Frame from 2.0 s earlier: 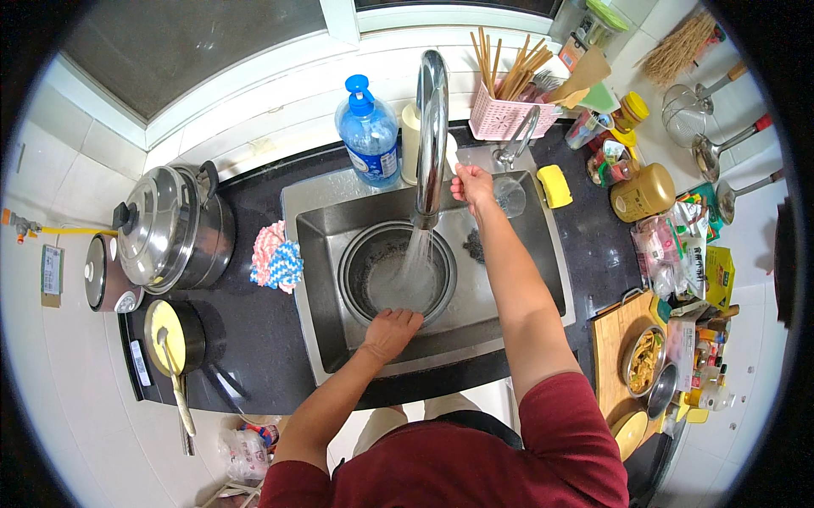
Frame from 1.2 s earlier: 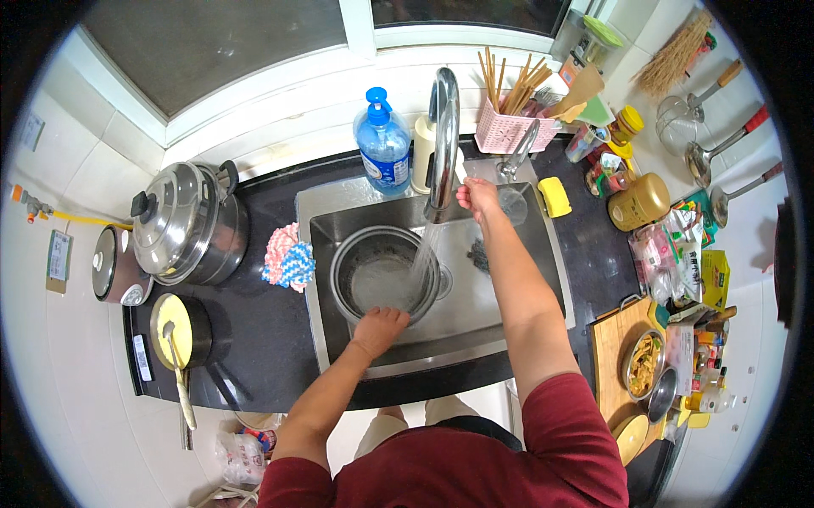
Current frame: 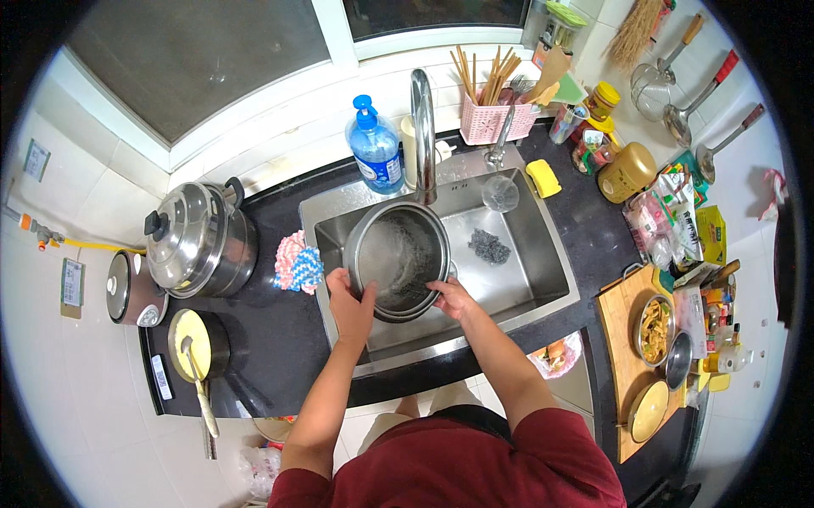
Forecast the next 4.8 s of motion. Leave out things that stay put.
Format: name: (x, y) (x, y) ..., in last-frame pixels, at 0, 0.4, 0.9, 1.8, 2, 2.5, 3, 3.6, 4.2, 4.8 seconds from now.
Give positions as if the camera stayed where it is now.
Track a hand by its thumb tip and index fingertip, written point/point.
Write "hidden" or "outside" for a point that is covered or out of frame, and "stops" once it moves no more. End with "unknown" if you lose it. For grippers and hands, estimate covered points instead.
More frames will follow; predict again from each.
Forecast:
metal rice cooker inner pot: (397, 260) (402, 270) (402, 275) (410, 257) (413, 268) (394, 245) (391, 276) (387, 269) (388, 269) (389, 286)
blue and pink striped dishcloth: (299, 264) (299, 264) (299, 264) (299, 264) (299, 259) (391, 272) (359, 227) (330, 294) (348, 234) (350, 240)
left hand: (377, 287)/(350, 268) (419, 318)/(415, 311) (427, 329)/(412, 333) (349, 276)/(339, 255) (308, 270)/(299, 250) (417, 285)/(418, 265) (358, 233)/(366, 221) (332, 281)/(340, 273) (345, 245)/(341, 232) (346, 240)/(347, 229)
right hand: (430, 283)/(428, 279) (394, 284)/(387, 283) (399, 278)/(394, 280) (442, 251)/(442, 241) (441, 251)/(439, 242) (420, 236)/(416, 243) (414, 265)/(414, 260) (435, 246)/(433, 244) (417, 271)/(416, 263) (414, 301)/(413, 286)

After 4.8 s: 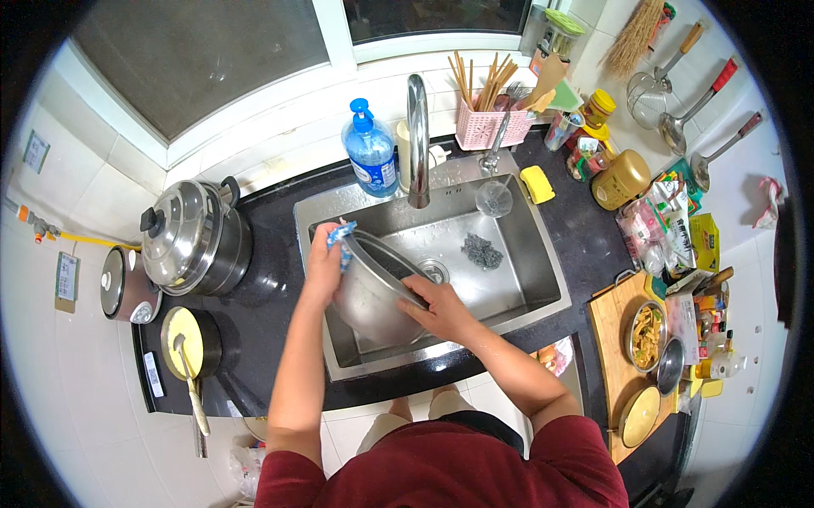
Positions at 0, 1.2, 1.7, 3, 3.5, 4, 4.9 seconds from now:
metal rice cooker inner pot: (379, 288) (358, 283) (384, 278) (375, 263) (365, 279) (323, 329) (318, 282)
blue and pink striped dishcloth: (341, 243) (371, 348) (322, 315) (316, 317) (291, 266) (311, 307) (339, 360)
left hand: (337, 242)/(338, 231) (342, 310)/(357, 299) (310, 299)/(319, 286) (301, 304)/(311, 293) (286, 274)/(286, 260) (295, 266)/(307, 258) (312, 350)/(333, 349)
right hand: (403, 303)/(402, 289) (383, 344)/(370, 327) (405, 340)/(393, 329) (419, 286)/(420, 273) (406, 317)/(403, 304) (382, 346)/(369, 335) (370, 305)/(372, 284)

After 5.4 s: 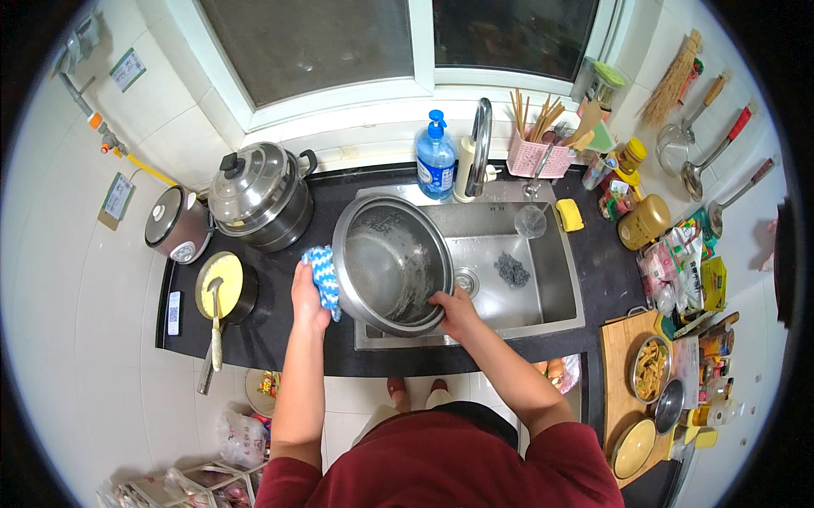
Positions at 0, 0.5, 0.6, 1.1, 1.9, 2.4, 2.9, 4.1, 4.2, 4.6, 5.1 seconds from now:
metal rice cooker inner pot: (392, 265) (399, 247) (400, 263) (374, 260) (369, 259) (308, 253) (308, 253) (344, 243) (344, 234) (356, 237) (382, 311)
blue and pink striped dishcloth: (323, 278) (367, 322) (350, 316) (364, 338) (343, 338) (337, 332) (379, 284) (404, 231) (407, 239) (422, 237) (371, 256)
left hand: (312, 262)/(321, 254) (363, 289)/(382, 296) (346, 284)/(365, 286) (354, 287)/(374, 286) (325, 294)/(329, 293) (287, 302)/(293, 300) (281, 303)/(285, 298) (321, 290)/(320, 284) (329, 285)/(326, 279) (371, 311)/(366, 309) (361, 276)/(347, 270)
right hand: (431, 297)/(430, 286) (438, 284)/(438, 274) (440, 294)/(439, 281) (419, 293)/(417, 280) (420, 260)/(422, 248) (363, 319)/(360, 292) (370, 286)/(372, 276) (401, 230)/(406, 221) (399, 238)/(409, 229) (407, 241)/(416, 229) (383, 266)/(372, 247)

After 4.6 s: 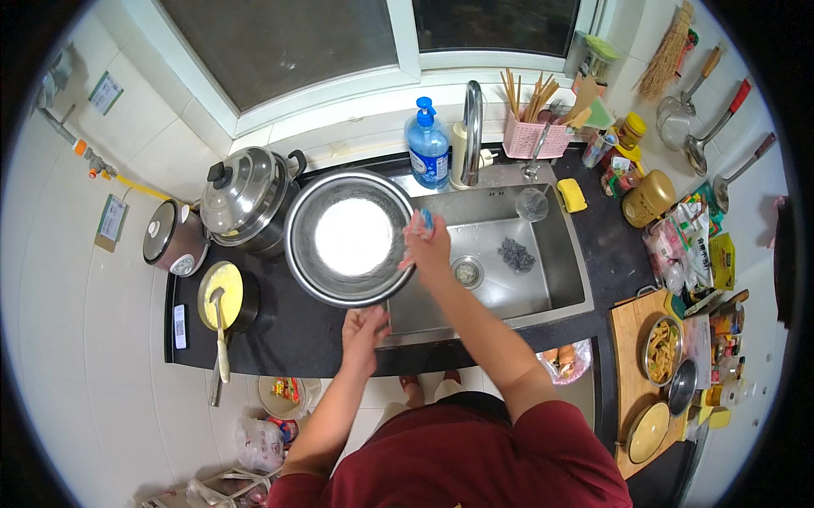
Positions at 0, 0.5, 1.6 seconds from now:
metal rice cooker inner pot: (351, 237) (382, 313) (357, 264)
blue and pink striped dishcloth: (418, 231) (366, 257) (414, 234)
left hand: (372, 312)/(367, 309) (358, 277)/(344, 273) (343, 311)/(350, 309)
right hand: (404, 237)/(412, 223) (379, 267)/(366, 247) (391, 251)/(393, 228)

